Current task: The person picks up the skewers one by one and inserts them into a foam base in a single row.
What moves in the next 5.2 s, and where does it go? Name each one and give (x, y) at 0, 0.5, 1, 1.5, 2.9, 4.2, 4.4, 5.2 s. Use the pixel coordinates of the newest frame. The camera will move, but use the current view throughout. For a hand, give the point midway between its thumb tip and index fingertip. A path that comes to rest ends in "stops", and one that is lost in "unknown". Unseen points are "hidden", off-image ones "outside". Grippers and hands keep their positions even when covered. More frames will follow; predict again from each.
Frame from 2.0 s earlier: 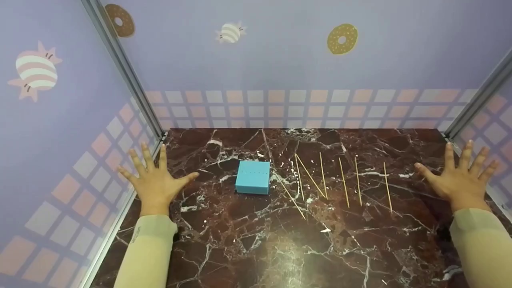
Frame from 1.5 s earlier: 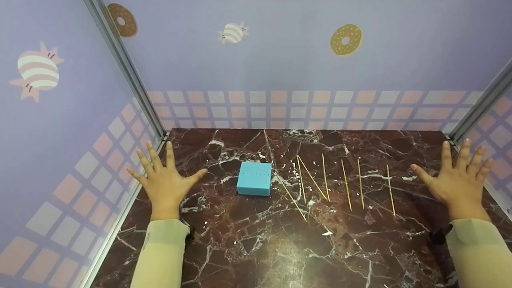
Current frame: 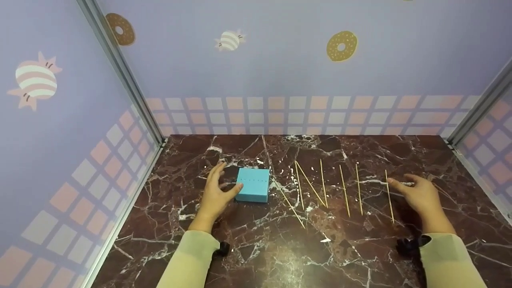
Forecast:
thin wooden skewer: (390, 197) (390, 197) (390, 197) (390, 197) (345, 158) (275, 157) (267, 154) (245, 154)
left hand: (232, 169) (238, 177) (241, 181) stops
right hand: (395, 173) (387, 186) (385, 190) (386, 193) (340, 158) (272, 157) (262, 154) (242, 154)

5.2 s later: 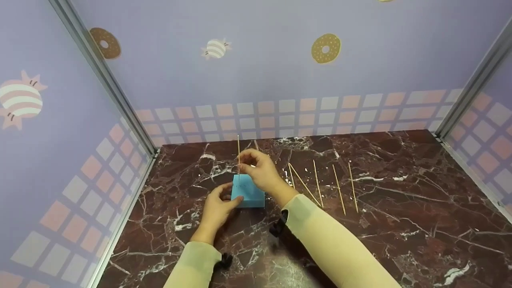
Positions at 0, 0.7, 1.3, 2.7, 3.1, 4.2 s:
thin wooden skewer: (238, 160) (236, 163) (231, 166) stops
right hand: (235, 161) (233, 163) (230, 169) (269, 168) (302, 169) (348, 165)

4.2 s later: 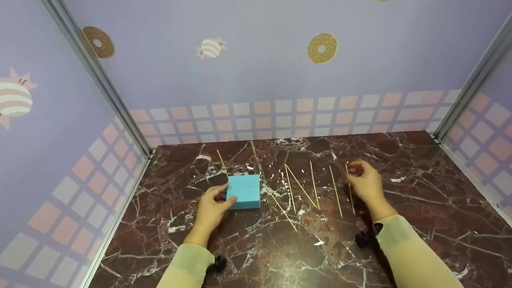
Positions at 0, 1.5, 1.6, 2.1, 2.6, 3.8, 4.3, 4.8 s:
thin wooden skewer: (350, 187) (345, 185) (346, 185) (342, 177) (335, 174) (277, 156) (249, 149) (247, 151)
right hand: (345, 166) (339, 178) (338, 176) (336, 170) (330, 170) (271, 156) (245, 150) (242, 154)

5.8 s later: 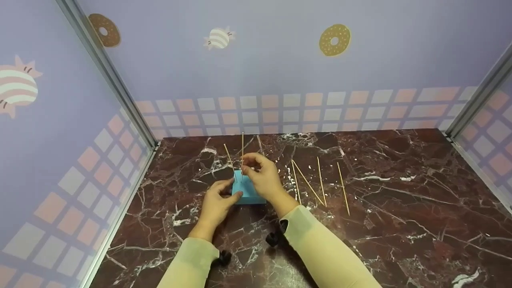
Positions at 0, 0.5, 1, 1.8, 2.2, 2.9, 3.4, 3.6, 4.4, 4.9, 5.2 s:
right hand: (238, 160) (237, 161) (236, 164) (235, 166) (236, 168) (251, 166) (293, 168) (311, 166) (334, 175) (337, 182) (339, 182)

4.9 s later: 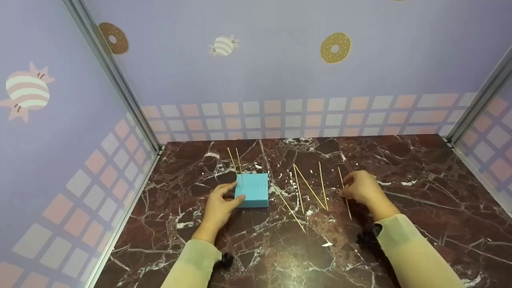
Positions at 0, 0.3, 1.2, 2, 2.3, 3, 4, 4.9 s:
thin wooden skewer: (345, 193) (345, 194) (346, 192) (350, 179) (351, 172) (346, 161) (320, 145) (278, 143)
right hand: (339, 186) (341, 186) (341, 186) (343, 174) (346, 169) (342, 160) (316, 145) (275, 143)

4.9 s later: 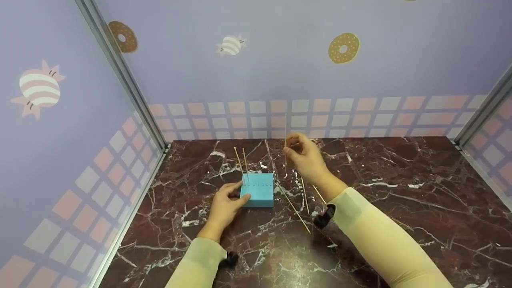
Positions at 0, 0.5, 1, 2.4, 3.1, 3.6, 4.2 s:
thin wooden skewer: (286, 143) (267, 149) (254, 156) (251, 164) stops
right hand: (281, 143) (262, 149) (251, 157) (249, 168) (249, 166) (271, 161) (304, 154)

